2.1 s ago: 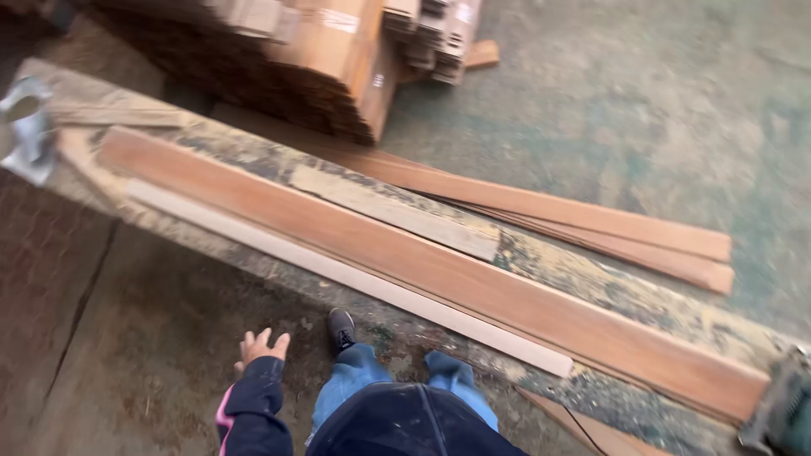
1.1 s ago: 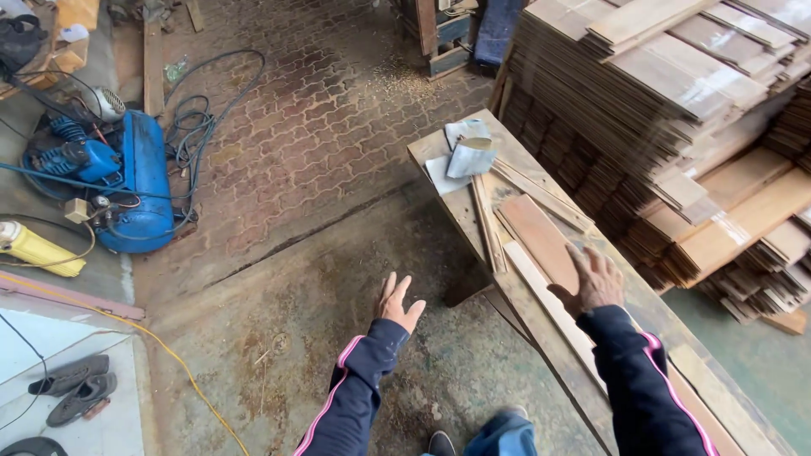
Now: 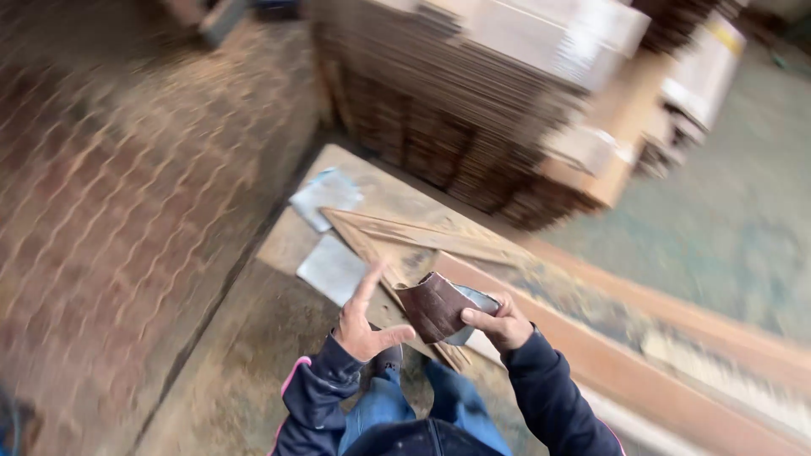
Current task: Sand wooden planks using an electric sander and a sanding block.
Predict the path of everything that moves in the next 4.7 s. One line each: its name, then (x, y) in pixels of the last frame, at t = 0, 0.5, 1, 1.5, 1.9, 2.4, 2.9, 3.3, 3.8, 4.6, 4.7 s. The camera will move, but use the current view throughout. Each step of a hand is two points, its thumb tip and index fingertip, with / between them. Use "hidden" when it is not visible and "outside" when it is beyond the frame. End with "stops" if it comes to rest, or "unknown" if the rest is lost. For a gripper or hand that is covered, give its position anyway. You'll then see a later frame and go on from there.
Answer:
brown folded sandpaper: (433, 308) outside outside outside outside outside outside outside outside outside outside
light blue sanding pad: (474, 309) (642, 452) outside outside outside outside outside (779, 455) outside outside outside
left hand: (408, 322)/(364, 254) outside outside outside outside outside outside outside outside outside outside
right hand: (465, 316)/(452, 301) outside outside outside outside outside outside outside outside outside outside

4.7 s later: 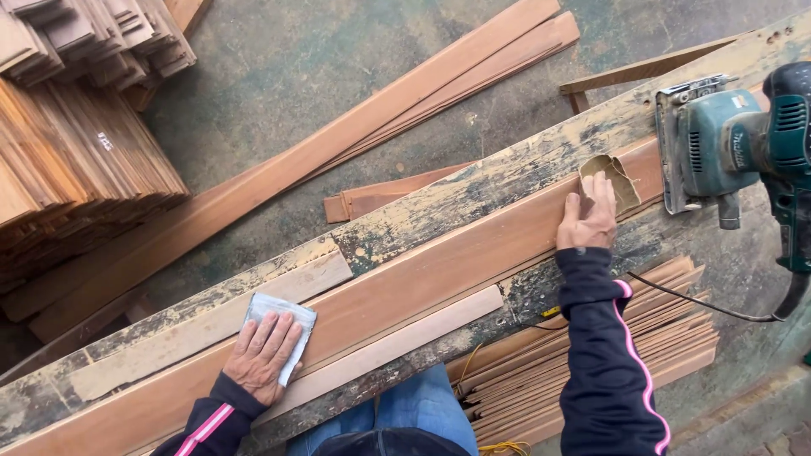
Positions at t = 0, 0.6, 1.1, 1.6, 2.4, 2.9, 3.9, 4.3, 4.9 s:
brown folded sandpaper: (608, 185) (484, 272) (490, 247) (560, 195) (641, 179) (643, 178) (626, 189) (380, 284) (391, 274)
light blue sanding pad: (278, 333) (277, 334) (278, 338) (276, 334) (430, 283) (436, 270) (296, 348) (226, 389) (180, 410)
left hand: (299, 363)/(295, 325) (299, 359)/(296, 320) (300, 361)/(296, 323) (298, 359)/(295, 323) (446, 310)/(459, 275) (451, 302)/(463, 266) (320, 368)/(313, 332) (249, 410)/(242, 375) (207, 429)/(198, 395)
right hand: (560, 199)/(583, 180) (452, 287)/(465, 266) (462, 267)/(467, 243) (524, 212)/(533, 191) (605, 200)/(616, 177) (607, 199)/(619, 176) (573, 206)/(598, 181) (384, 321)/(354, 299) (373, 297)/(366, 276)

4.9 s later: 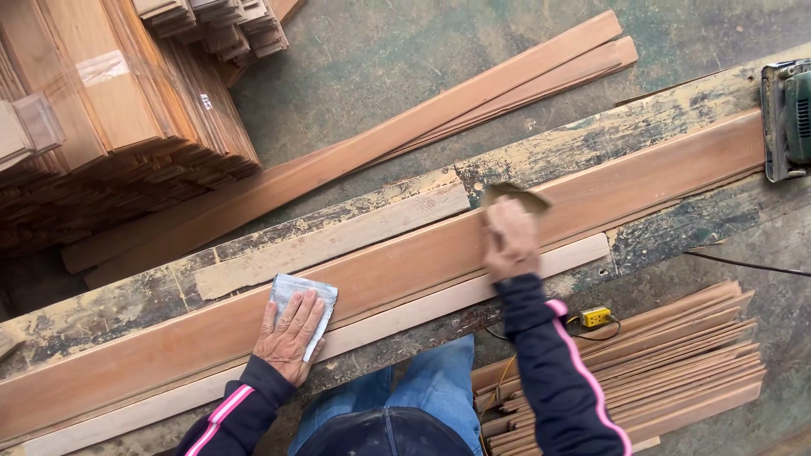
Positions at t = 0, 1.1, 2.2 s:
brown folded sandpaper: (514, 205) (651, 210) (770, 153)
light blue sanding pad: (302, 313) (300, 313) (357, 259)
left hand: (321, 338)/(320, 301) (322, 342)/(319, 302) (367, 259)/(380, 260)
right hand: (489, 230)/(491, 204) (611, 216)/(630, 203) (710, 163)/(723, 157)

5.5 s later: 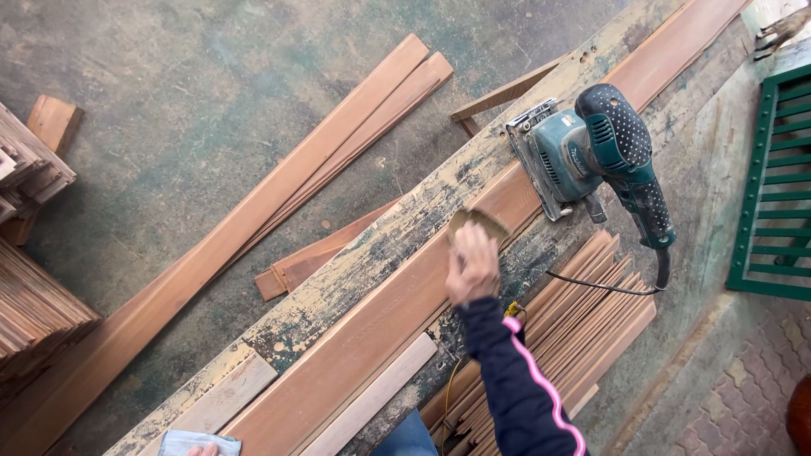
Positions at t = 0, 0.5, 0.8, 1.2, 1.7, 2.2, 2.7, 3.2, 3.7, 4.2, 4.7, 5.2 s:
brown folded sandpaper: (476, 228) (488, 221) (407, 299) (473, 240) (447, 266) (412, 289) (437, 295) (517, 239) (538, 216) (492, 252) (496, 214) (506, 199)
light blue sanding pad: hidden hidden hidden outside outside outside outside (206, 452) (481, 242) (333, 359) stops
right hand: (455, 249)/(459, 231) (466, 238)/(472, 226) (395, 325)/(396, 297) (446, 261)/(454, 243) (419, 281)/(425, 270) (383, 306)/(393, 285) (409, 307)/(413, 308) (485, 252)/(495, 234) (513, 232)/(519, 215) (477, 274)/(479, 250) (479, 233)/(481, 216) (485, 223)/(489, 205)

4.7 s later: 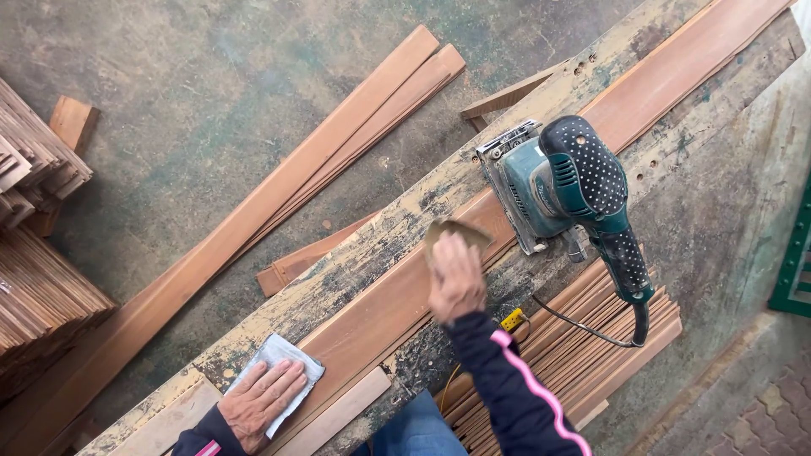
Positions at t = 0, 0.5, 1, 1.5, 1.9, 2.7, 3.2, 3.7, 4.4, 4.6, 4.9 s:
brown folded sandpaper: (455, 242) (467, 225) (473, 229) (451, 266) (452, 262) (454, 254) (483, 250) (482, 273) (347, 357) outside (329, 375)
light blue sanding pad: (278, 380) (280, 383) (281, 381) (283, 383) (281, 383) (282, 383) (282, 384) outside outside outside outside
left hand: (270, 424)/(301, 378) (275, 423)/(306, 374) (278, 422)/(308, 379) (279, 420)/(311, 376) (278, 415)/(307, 376) (280, 416)/(308, 376) (278, 419)/(307, 379) outside outside outside outside
right hand: (436, 261)/(438, 244) (445, 249)/(448, 231) (446, 248)/(453, 248) (462, 303)/(446, 259) (431, 275)/(435, 248) (442, 255)/(458, 231) (468, 257)/(494, 234) (463, 279)/(493, 262) (334, 364)/(354, 345) outside (319, 382)/(336, 361)

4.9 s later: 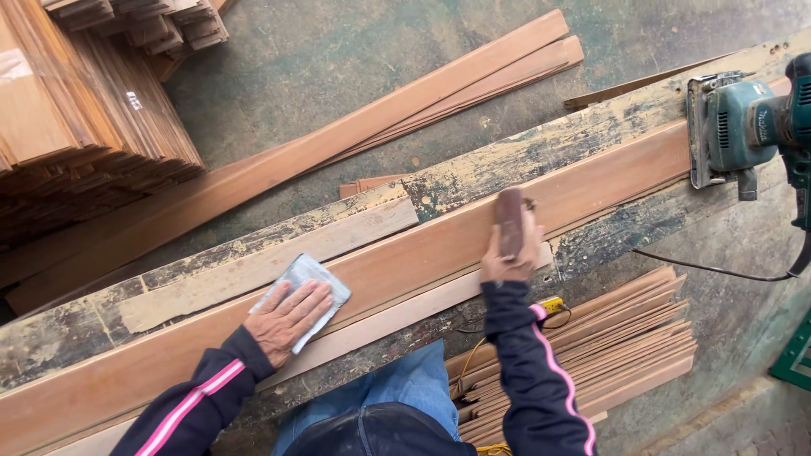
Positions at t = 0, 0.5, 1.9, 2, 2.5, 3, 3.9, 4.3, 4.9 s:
brown folded sandpaper: (511, 222) (492, 253) (540, 199) (577, 193) (445, 266) (285, 335) (395, 289) (333, 294) (313, 296)
light blue sanding pad: (303, 299) (224, 323) (223, 322) (224, 322) (179, 314) (119, 340) stops
left hand: (298, 333)/(331, 294) (222, 353)/(249, 319) (215, 357)/(247, 318) (219, 359)/(249, 318) (203, 334)/(193, 299) (168, 332)/(118, 319) (160, 327)/(111, 316) (161, 329)/(113, 316) (168, 329)/(114, 315)
right hand: (497, 226)/(523, 210) (477, 256)/(518, 252) (523, 204)/(551, 203) (542, 204)/(574, 203) (458, 283)/(433, 262) (318, 338)/(274, 330) (414, 283)/(377, 284) (367, 299)/(319, 287) (352, 295)/(301, 292)

